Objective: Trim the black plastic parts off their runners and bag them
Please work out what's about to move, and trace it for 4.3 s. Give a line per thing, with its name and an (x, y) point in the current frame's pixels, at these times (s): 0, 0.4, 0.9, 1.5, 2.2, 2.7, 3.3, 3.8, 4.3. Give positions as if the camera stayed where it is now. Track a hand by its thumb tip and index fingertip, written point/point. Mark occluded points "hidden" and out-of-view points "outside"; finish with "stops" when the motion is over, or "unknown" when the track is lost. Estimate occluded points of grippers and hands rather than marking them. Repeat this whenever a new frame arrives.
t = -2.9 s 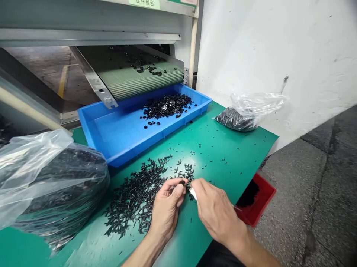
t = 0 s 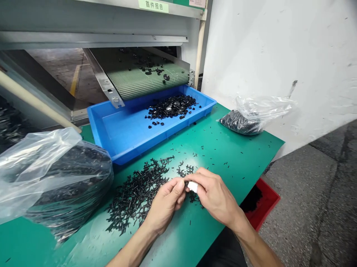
large clear bag of black parts: (60, 184) (60, 184) (60, 184) (60, 184) (60, 184) (60, 184) (60, 184) (65, 193) outside
thin trimming knife: hidden hidden (223, 200) (223, 204) (253, 198) (238, 228) (238, 172) outside outside
left hand: (185, 180)/(189, 190) (185, 183)/(190, 195) (187, 184)/(189, 194) (185, 185)/(187, 189) (166, 180)/(168, 192) outside outside outside unknown
right hand: (199, 183)/(184, 181) (198, 187)/(187, 183) (202, 192)/(195, 197) (199, 193)/(190, 193) (227, 171)/(222, 168) (200, 179)/(193, 177) (205, 155)/(208, 148) (57, 185)/(68, 157) unknown

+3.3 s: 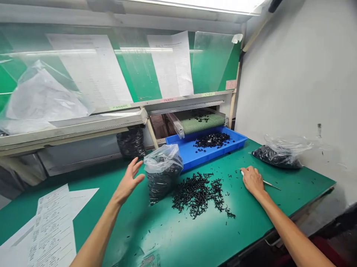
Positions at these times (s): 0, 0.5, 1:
large clear bag of black parts: (163, 173) (161, 174) (144, 159)
thin trimming knife: (261, 180) (219, 183) (219, 183)
left hand: (146, 171)/(140, 158) (143, 155)/(146, 155) (121, 131)/(123, 131)
right hand: (238, 174)/(240, 170) (169, 164)/(172, 155) unknown

